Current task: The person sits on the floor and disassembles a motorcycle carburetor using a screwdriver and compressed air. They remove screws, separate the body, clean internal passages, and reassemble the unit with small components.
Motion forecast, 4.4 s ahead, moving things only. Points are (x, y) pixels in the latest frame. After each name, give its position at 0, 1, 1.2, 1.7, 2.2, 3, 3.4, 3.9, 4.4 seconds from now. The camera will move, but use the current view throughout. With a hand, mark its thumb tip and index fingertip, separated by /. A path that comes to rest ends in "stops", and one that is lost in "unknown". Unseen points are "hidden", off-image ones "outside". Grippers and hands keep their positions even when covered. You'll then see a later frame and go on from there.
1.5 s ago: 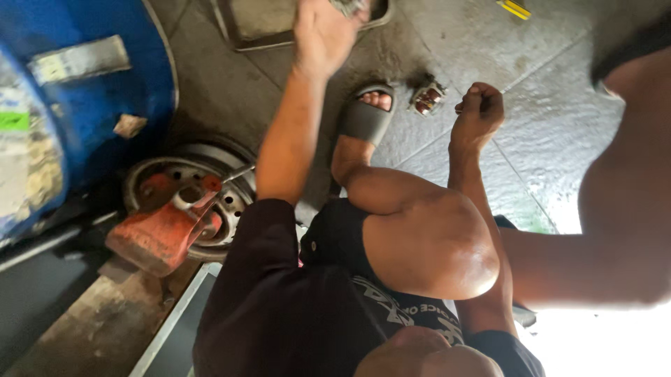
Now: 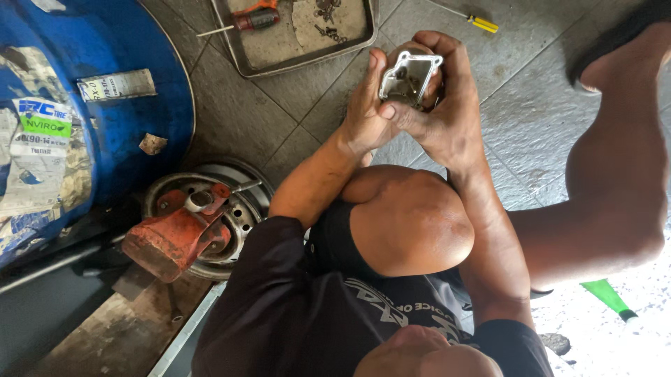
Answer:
silver carburetor float bowl: (410, 79) (404, 88) (401, 91) (397, 89) (401, 87) (419, 79) (413, 73) (421, 60) (428, 49)
left hand: (368, 54)/(429, 65) (361, 49)/(426, 77) (360, 50)/(425, 78) (360, 49)/(420, 75) (364, 45)/(418, 75) (377, 41)/(435, 69) (367, 36)/(432, 69) (429, 66)/(459, 50) (389, 31)/(442, 42)
right hand: (383, 116)/(424, 44) outside/(470, 9) (494, 6)/(472, 11) (470, 23)/(463, 25) (434, 74)/(434, 82) (405, 116)/(468, 37) (399, 133)/(468, 50) (369, 109)/outside (281, 201)/(251, 70)

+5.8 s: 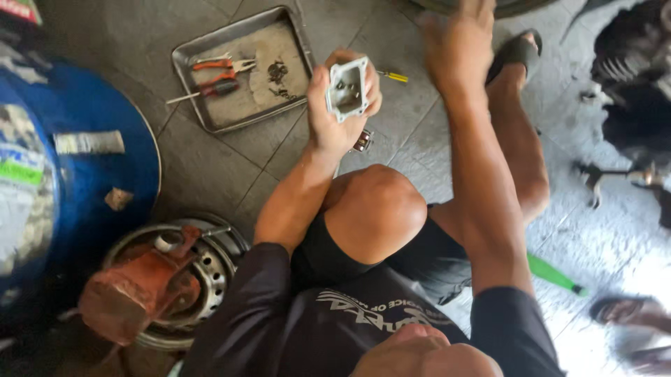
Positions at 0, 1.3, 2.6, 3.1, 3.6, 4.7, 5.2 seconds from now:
silver carburetor float bowl: (347, 89) (453, 79) (500, 115) (496, 128) (476, 139) (437, 60) hidden
left hand: (320, 73)/(358, 68) (438, 45)/(460, 55) (501, 103)/(505, 93) (498, 137)/(504, 114) (484, 146)/(487, 118) (406, 28)/(447, 53) unknown

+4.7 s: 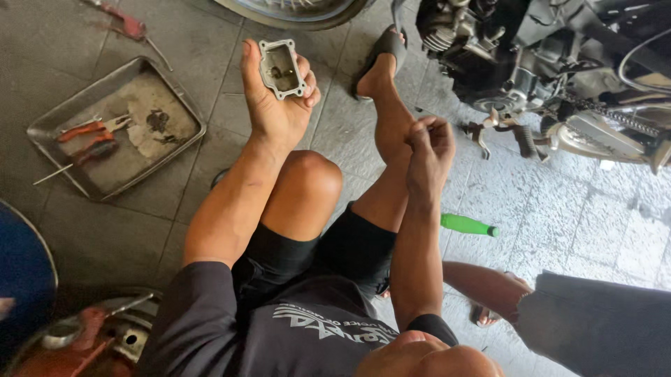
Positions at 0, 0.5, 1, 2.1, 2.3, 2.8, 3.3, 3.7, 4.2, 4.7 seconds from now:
silver carburetor float bowl: (281, 68) hidden hidden hidden hidden hidden hidden hidden (299, 131) (299, 131)
small crumpled sealant tube: hidden hidden hidden hidden hidden outside outside (437, 182) (408, 136) (388, 136)
right hand: (424, 121)/(419, 123) (555, 212)/(548, 211) (444, 207)/(438, 208) outside outside outside (521, 345)/(517, 327) (451, 185)/(443, 174) (417, 146)/(426, 134) (398, 143)/(396, 140)

